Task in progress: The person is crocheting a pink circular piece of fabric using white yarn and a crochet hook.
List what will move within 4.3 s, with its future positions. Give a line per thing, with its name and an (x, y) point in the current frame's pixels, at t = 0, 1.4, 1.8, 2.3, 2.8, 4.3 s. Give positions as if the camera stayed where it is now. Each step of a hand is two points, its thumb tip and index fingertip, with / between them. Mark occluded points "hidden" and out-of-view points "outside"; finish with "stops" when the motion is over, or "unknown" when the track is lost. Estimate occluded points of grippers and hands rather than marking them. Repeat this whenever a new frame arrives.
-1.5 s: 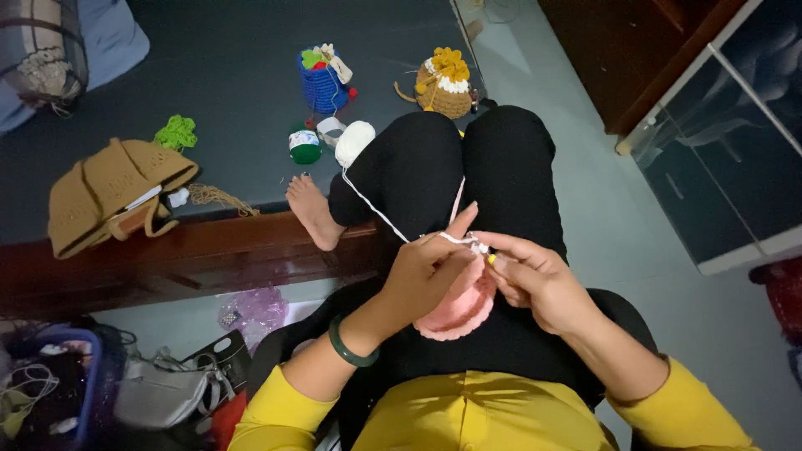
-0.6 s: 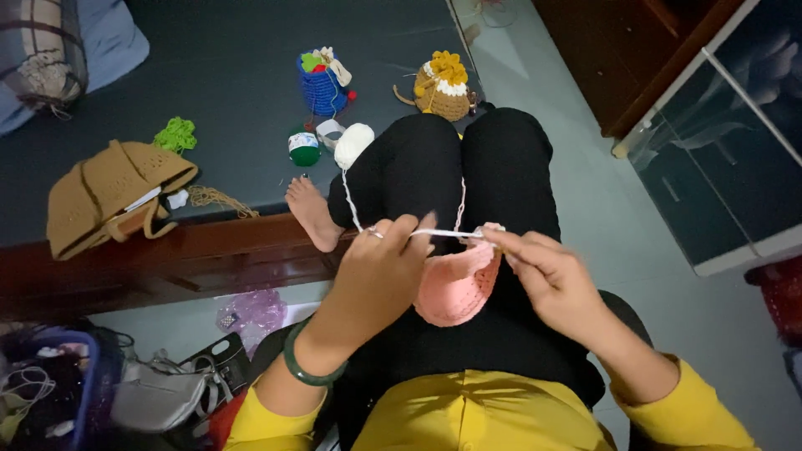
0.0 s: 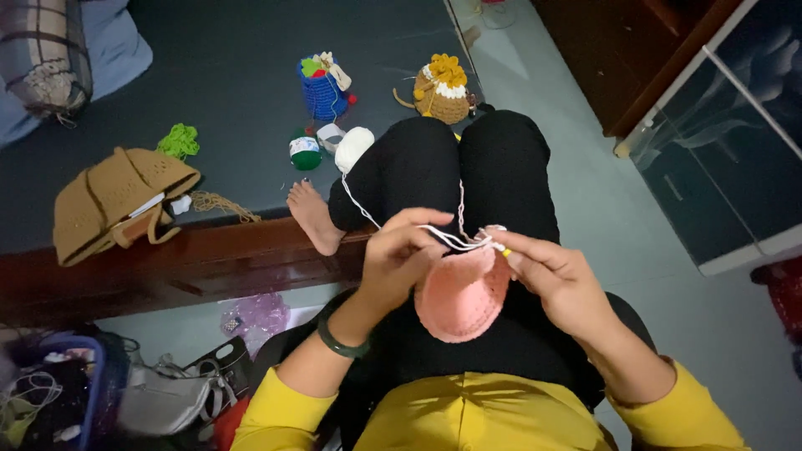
pink crocheted piece: (461, 296) (458, 290) (463, 286) (464, 290) (460, 300) (448, 334)
yellow crochet hook: (504, 251) (492, 258) (495, 259) (491, 261) (485, 267) (509, 280)
white yarn strand: (439, 236) (425, 249) (423, 242) (430, 267) (453, 232) (450, 257)
left hand: (442, 249)/(441, 252) (434, 262)/(429, 230) (410, 256)/(396, 243) (403, 281)/(431, 305) (480, 288)/(471, 211) (462, 295)/(480, 233)
right hand: (516, 261)/(494, 234) (500, 264)/(478, 243) (504, 263)/(479, 240) (507, 269)/(479, 248) (494, 270)/(466, 250) (522, 280)/(473, 291)

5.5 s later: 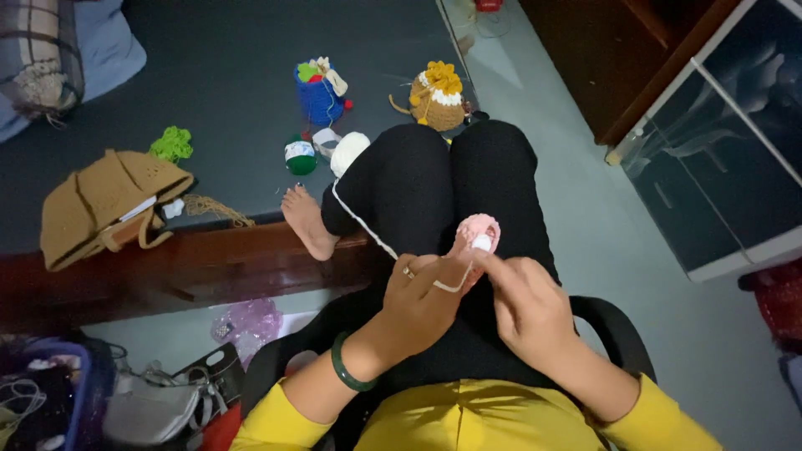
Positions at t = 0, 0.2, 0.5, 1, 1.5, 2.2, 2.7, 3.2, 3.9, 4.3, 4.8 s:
pink crocheted piece: (474, 248) (472, 253) (472, 273) (471, 270) (462, 299) (457, 319) (451, 332) (463, 323) (469, 317) (469, 336) (463, 336)
yellow crochet hook: (498, 267) (497, 264) (504, 273) hidden hidden (496, 268) (499, 285) (487, 268) (488, 259) (498, 264) (513, 263)
white yarn strand: (445, 286) (439, 277) (440, 279) (432, 279) (425, 242) (432, 241) (456, 266) (451, 253) (457, 263) (446, 241) (450, 245)
left hand: (473, 269)/(472, 251) (453, 265)/(459, 244) (459, 271)/(466, 252) (453, 267)/(447, 246) (456, 264)/(411, 203) (462, 272)/(434, 204) (465, 305)/(489, 250) (473, 293)/(480, 242) (473, 280)/(465, 293) (467, 272)/(458, 212) (464, 279)/(468, 224)
right hand: (502, 279)/(476, 256) (511, 279)/(472, 251) (510, 282)/(472, 253) (493, 280)/(469, 252) (491, 278)/(469, 251) (501, 278)/(474, 266) (536, 284)/(473, 294) (501, 270)/(470, 260) (486, 262)/(470, 250) (495, 270)/(491, 255) (522, 268)/(496, 259)

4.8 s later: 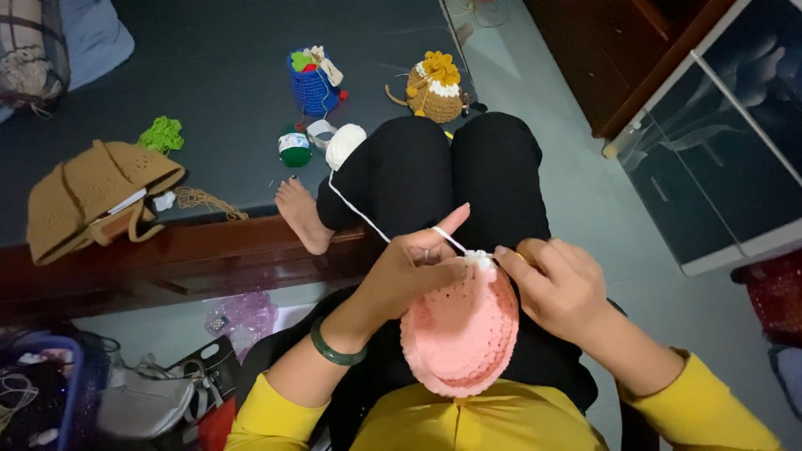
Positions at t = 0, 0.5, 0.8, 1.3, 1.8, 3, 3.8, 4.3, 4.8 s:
yellow crochet hook: (511, 256) (520, 269) (508, 277) (497, 268) (517, 278) (492, 256) (520, 280) (471, 258) (456, 246)
white yarn strand: (447, 237) (451, 250) (454, 251) (453, 251) (461, 259) (441, 242) (460, 267) (444, 246) (438, 233)
left hand: (461, 272)/(466, 215) (452, 283)/(472, 233) (463, 289)/(481, 237) (465, 287)/(483, 232) (465, 294)/(490, 251) (465, 277)/(471, 256) (453, 301)/(466, 300) (464, 284)/(459, 282) (457, 271)/(452, 269)
right hand: (521, 260)/(495, 252) (526, 270)/(504, 271) (515, 274)/(496, 271) (518, 264)/(493, 264) (520, 274)/(496, 273) (508, 268)/(488, 258) (527, 283)/(502, 288) (491, 258)/(460, 254) (474, 246)/(458, 247)

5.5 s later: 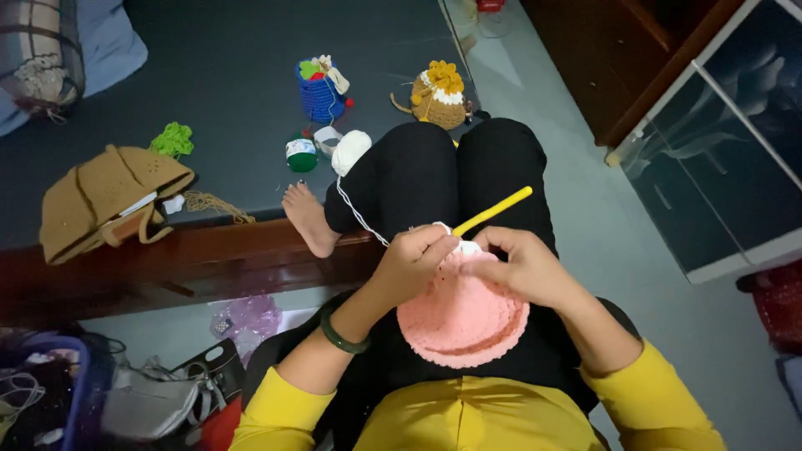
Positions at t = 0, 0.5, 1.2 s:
yellow crochet hook: (489, 213) (486, 212) (474, 251)
white yarn strand: (439, 225) (432, 223) (448, 239)
left hand: (454, 236)/(442, 259) (446, 236)/(442, 246) (467, 255)/(448, 270)
right hand: (466, 272)/(468, 262) (485, 224)/(477, 245) (481, 246)/(476, 235)

